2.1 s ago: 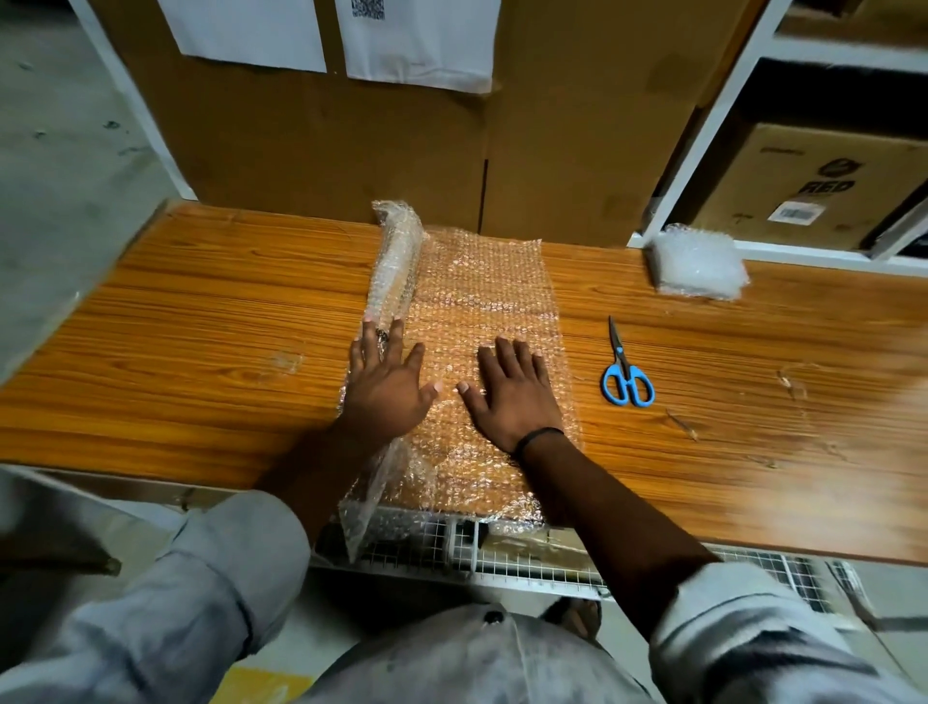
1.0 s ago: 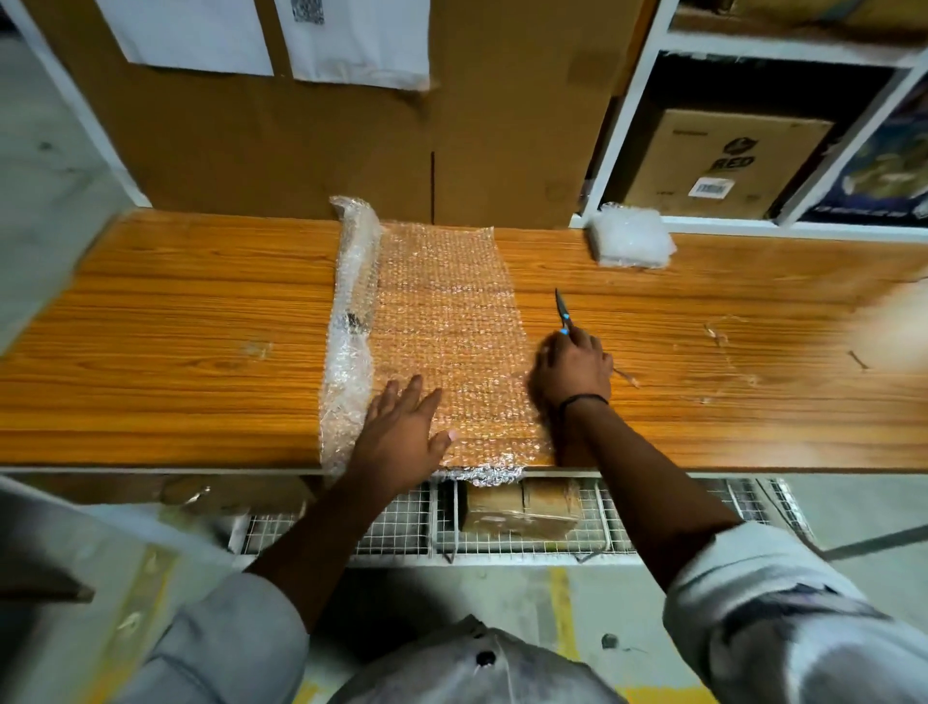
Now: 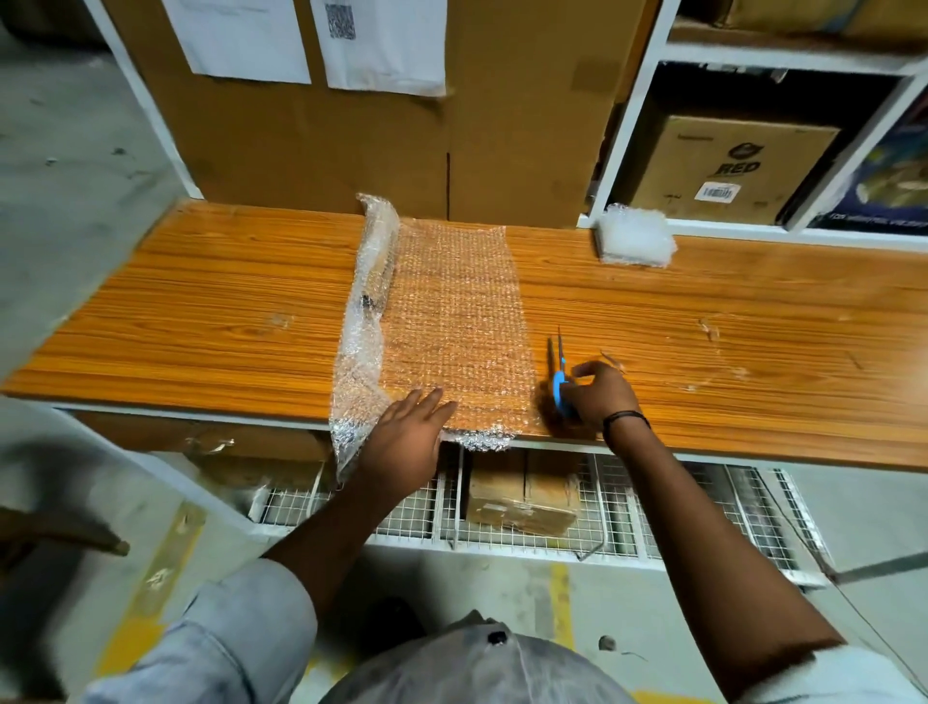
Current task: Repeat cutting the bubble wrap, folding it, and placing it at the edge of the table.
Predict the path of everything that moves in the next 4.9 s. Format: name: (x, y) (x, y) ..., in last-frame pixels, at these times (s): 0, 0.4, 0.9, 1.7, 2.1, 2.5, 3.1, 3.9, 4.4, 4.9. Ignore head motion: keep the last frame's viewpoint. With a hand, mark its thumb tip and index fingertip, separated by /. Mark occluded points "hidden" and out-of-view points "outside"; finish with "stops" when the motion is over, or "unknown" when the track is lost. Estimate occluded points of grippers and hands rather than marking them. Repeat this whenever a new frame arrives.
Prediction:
blue-handled scissors: (560, 377) (537, 456) (532, 526) (494, 479) (492, 476) (493, 479) (488, 448) (485, 403) (480, 397) (483, 394)
left hand: (434, 430)/(453, 391) (457, 431)/(466, 412) (468, 445)/(477, 435) (459, 435)/(460, 427) (464, 439)/(466, 424) (462, 443)/(466, 429) (453, 441)/(459, 432) (457, 441)/(467, 430) (443, 401)/(447, 396) (464, 351)/(465, 342)
right hand: (564, 385)/(575, 376) (528, 464)/(511, 456) (519, 509)/(513, 530) (478, 470)/(483, 491) (472, 462)/(479, 483) (472, 467)/(479, 486) (466, 428)/(481, 468) (460, 380)/(472, 421) (455, 384)/(470, 418) (466, 378)/(471, 415)

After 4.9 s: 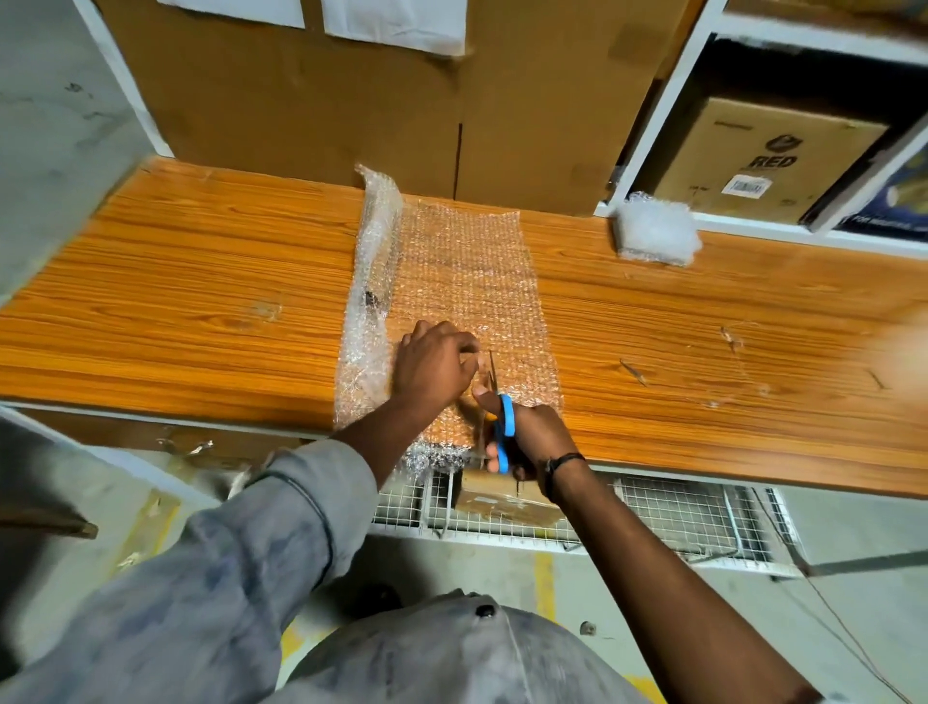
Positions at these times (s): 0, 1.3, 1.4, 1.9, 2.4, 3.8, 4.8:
blue-handled scissors: (502, 415) (496, 364) (494, 357) (489, 345) (489, 325) (512, 327) (499, 291)
left hand: (476, 357)/(476, 345) (456, 359)/(467, 344) (459, 358)/(464, 343) (463, 352)/(463, 345) (469, 346)/(468, 345) (473, 290)/(473, 289) (458, 293)/(468, 283)
right hand: (482, 395)/(486, 436) (467, 347)/(478, 379) (467, 339)/(479, 373) (462, 322)/(478, 364) (462, 318)/(486, 344) (492, 304)/(504, 337) (480, 268)/(486, 307)

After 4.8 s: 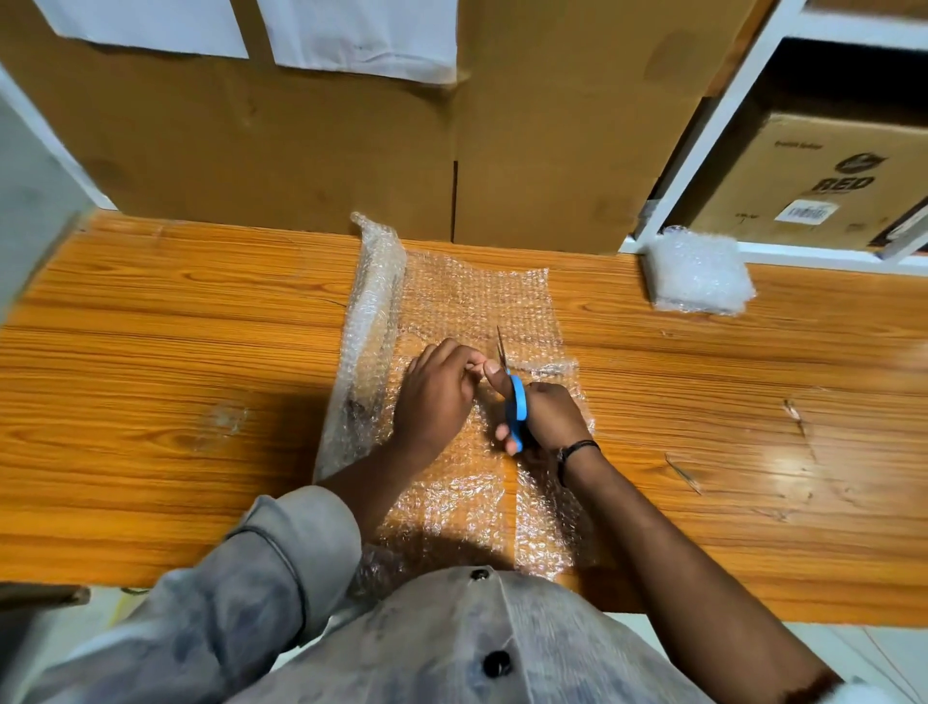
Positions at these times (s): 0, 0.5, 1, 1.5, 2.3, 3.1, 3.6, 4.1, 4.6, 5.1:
blue-handled scissors: (515, 393) (502, 360) (510, 341) (506, 338) (494, 307) (507, 303) (495, 279) (514, 277) (627, 358) (675, 400)
partly unrolled bubble wrap roll: (442, 399) (437, 398) (438, 396) (442, 395) (433, 394) (423, 394) (422, 391) (421, 392) (416, 406) (416, 406)
left hand: (462, 379)/(474, 366) (465, 372)/(467, 369) (471, 364)/(470, 357) (472, 330)/(479, 303) (468, 318)/(472, 311) (462, 316)/(463, 305) (468, 307)/(461, 304) (469, 313)/(467, 306) (516, 365)/(508, 343) (550, 421)/(558, 400)
right hand: (489, 367)/(498, 411) (476, 342)/(489, 380) (482, 320)/(489, 371) (479, 333)/(492, 378) (473, 314)/(486, 359) (487, 306)/(495, 345) (472, 282)/(487, 319) (503, 300)/(525, 302) (608, 376)/(618, 373) (657, 401)/(652, 399)

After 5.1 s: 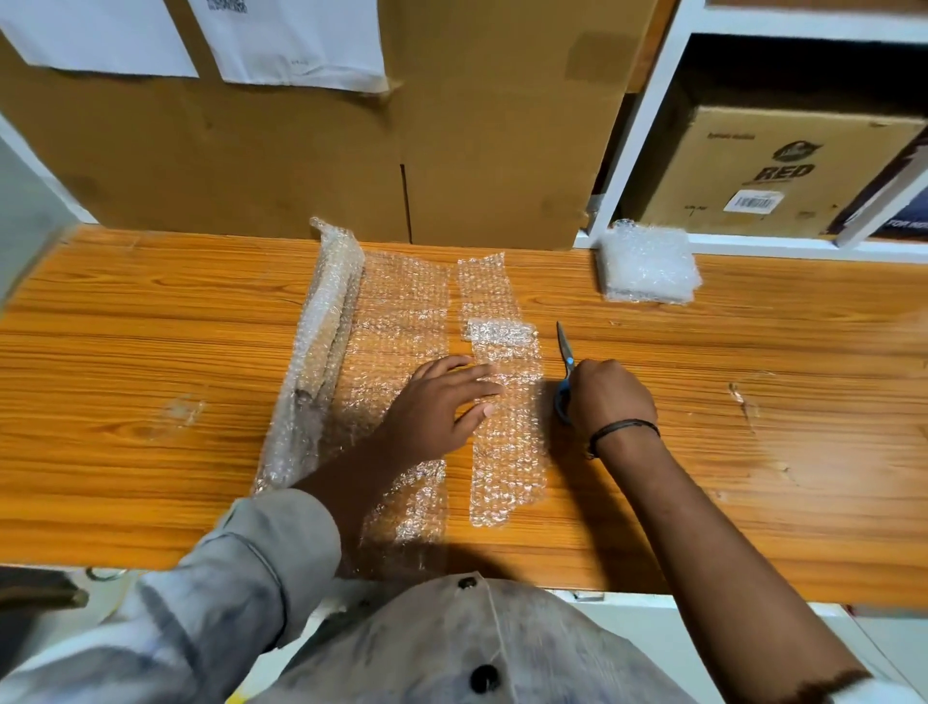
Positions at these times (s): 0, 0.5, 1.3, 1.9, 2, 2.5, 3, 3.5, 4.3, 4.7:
blue-handled scissors: (567, 372) (556, 344) stops
cut strip of bubble wrap: (503, 389) (509, 387) (503, 356) (491, 357) (491, 355) (492, 352) (489, 350) stops
left hand: (489, 407)/(499, 387) (491, 406)/(499, 385) (478, 413)/(492, 412) (488, 428)/(473, 438) (486, 430)/(468, 434) (483, 433)/(482, 410) (466, 416)/(480, 390) (455, 431)/(487, 397) (479, 411)/(463, 363) (488, 425)/(471, 377)
right hand: (590, 384)/(588, 384) (515, 492)/(499, 452) (529, 435)/(522, 433) (510, 374)/(511, 384) (510, 376)/(510, 381) (519, 456)/(502, 416) (513, 445)/(498, 394) (509, 427)/(499, 412) (486, 340)/(482, 324) (490, 397)/(484, 369)

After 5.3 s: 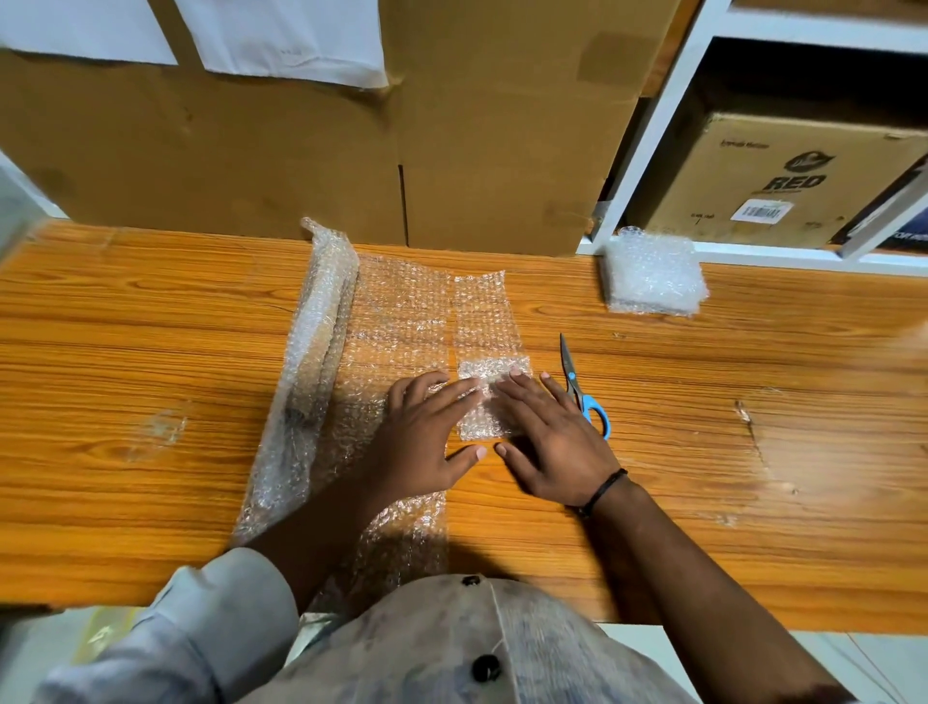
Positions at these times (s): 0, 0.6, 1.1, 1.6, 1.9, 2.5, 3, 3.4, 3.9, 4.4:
cut strip of bubble wrap: (490, 363) (493, 359) (492, 342) (489, 336) (491, 338) (499, 345) (505, 300) (507, 302) (564, 266) (658, 253)
left hand: (483, 447)/(475, 391) (478, 411)/(466, 376) (476, 362)/(451, 305) (462, 369)/(458, 337) (463, 372)/(471, 345) (477, 358)/(477, 349) (475, 316)/(456, 276) (495, 303)/(463, 293) (538, 271)/(509, 234) (635, 233)/(608, 209)
right hand: (498, 442)/(498, 390) (514, 389)/(509, 387) (507, 307)/(502, 310) (490, 378)/(488, 350) (490, 394)/(490, 364) (517, 377)/(512, 359) (523, 288)/(531, 289) (529, 293)/(542, 282) (599, 270)/(613, 261) (710, 249)/(720, 239)

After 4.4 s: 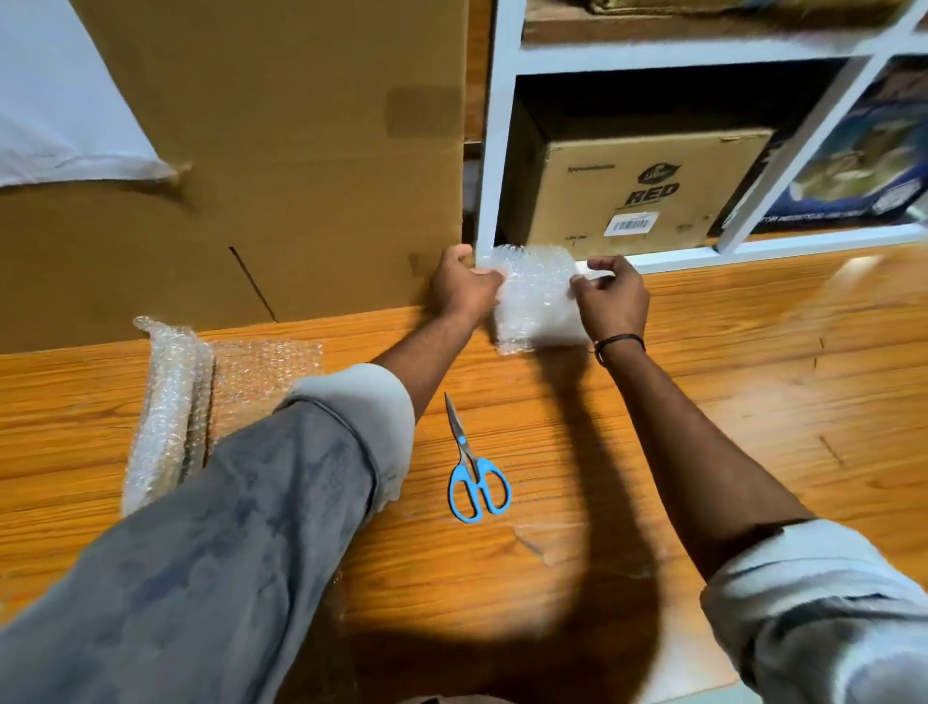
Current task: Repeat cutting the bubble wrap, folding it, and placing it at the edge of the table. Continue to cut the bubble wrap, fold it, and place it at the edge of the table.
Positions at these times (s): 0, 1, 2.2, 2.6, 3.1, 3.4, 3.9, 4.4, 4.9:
partly unrolled bubble wrap roll: (218, 421) (218, 421) (218, 421) (218, 421) (231, 556) (230, 563) (205, 581) (182, 602) (228, 585)
cut strip of bubble wrap: (534, 287) (527, 305) (519, 305) (534, 302) stops
left hand: (501, 274)/(472, 251) (520, 298)/(515, 268) (510, 308)/(490, 289) (435, 397)/(407, 365) (288, 566)/(262, 528) (210, 608)/(182, 552) (176, 676)/(143, 579) outside/(106, 694) outside/(4, 660)
right hand: (578, 279)/(587, 266) (537, 306)/(539, 276) (535, 314)/(544, 278) (471, 403)/(474, 366) (330, 541)/(339, 492) (277, 575)/(294, 531) (259, 618)/(296, 555) (285, 700)/(261, 627) (339, 632)/(344, 594)

